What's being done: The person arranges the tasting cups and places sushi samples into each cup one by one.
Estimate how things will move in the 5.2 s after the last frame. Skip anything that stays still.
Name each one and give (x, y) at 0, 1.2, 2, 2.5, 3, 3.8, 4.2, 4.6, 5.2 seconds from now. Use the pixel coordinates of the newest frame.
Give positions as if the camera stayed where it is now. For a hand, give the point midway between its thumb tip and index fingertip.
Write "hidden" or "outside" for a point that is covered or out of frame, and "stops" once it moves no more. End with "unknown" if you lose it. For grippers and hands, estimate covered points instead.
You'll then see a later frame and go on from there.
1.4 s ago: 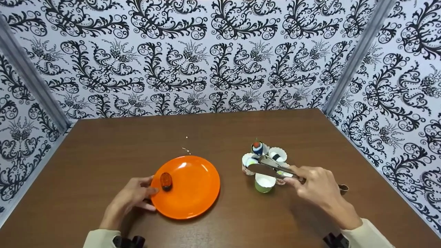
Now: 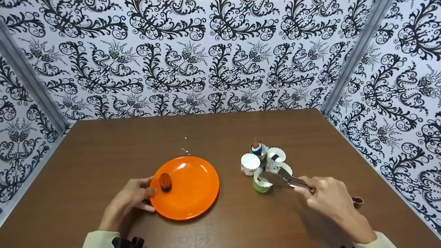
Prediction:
metal serving tongs: (300, 184) (290, 185) (277, 187) (263, 185) (249, 186) (232, 180) (220, 181) (212, 182) (197, 182)
right hand: (297, 187) (290, 189) (274, 188) (261, 189) (247, 187) (232, 185) (221, 185) (214, 185) (199, 183)

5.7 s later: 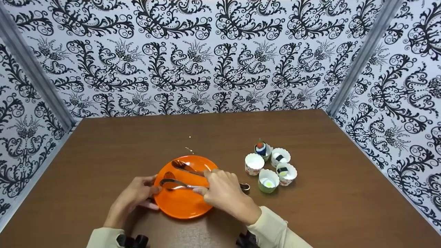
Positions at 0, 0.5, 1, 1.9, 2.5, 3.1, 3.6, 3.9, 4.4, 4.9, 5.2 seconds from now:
metal serving tongs: (198, 180) (196, 184) (195, 184) (195, 186) (195, 187) (196, 185) (200, 183) (204, 181) (210, 178) (222, 173) (231, 172)
red-topped sushi piece: (170, 179) (170, 179) (170, 179) (169, 179) (169, 178) (170, 177) (174, 173) (177, 170) (183, 167) (195, 161) (204, 160)
right hand: (201, 186) (198, 191) (198, 192) (198, 194) (198, 194) (199, 194) (202, 190) (206, 187) (212, 182) (226, 180) (234, 179)

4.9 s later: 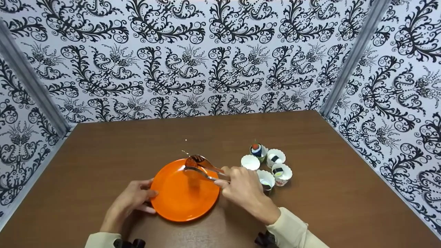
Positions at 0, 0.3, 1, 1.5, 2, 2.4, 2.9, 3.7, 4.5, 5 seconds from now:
metal serving tongs: (218, 175) (227, 174) (248, 170) (260, 168) (271, 169) (276, 171) stops
red-topped sushi piece: (191, 164) (200, 162) (221, 156) (232, 153) (243, 154) (249, 154) (250, 155) (250, 158) (249, 161) (250, 162)
right hand: (222, 182) (230, 180) (250, 177) (260, 172) (270, 172) (277, 174) stops

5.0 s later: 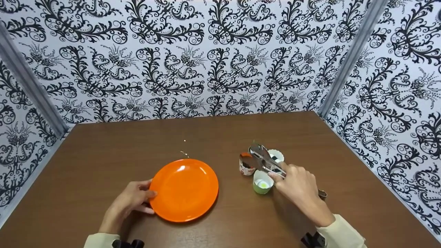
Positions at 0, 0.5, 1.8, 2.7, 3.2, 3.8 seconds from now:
metal serving tongs: (277, 170) (284, 166) (315, 161) (325, 166) (327, 169) (327, 171)
right hand: (277, 174) (282, 168) (312, 164) (324, 170) (326, 173) (325, 176)

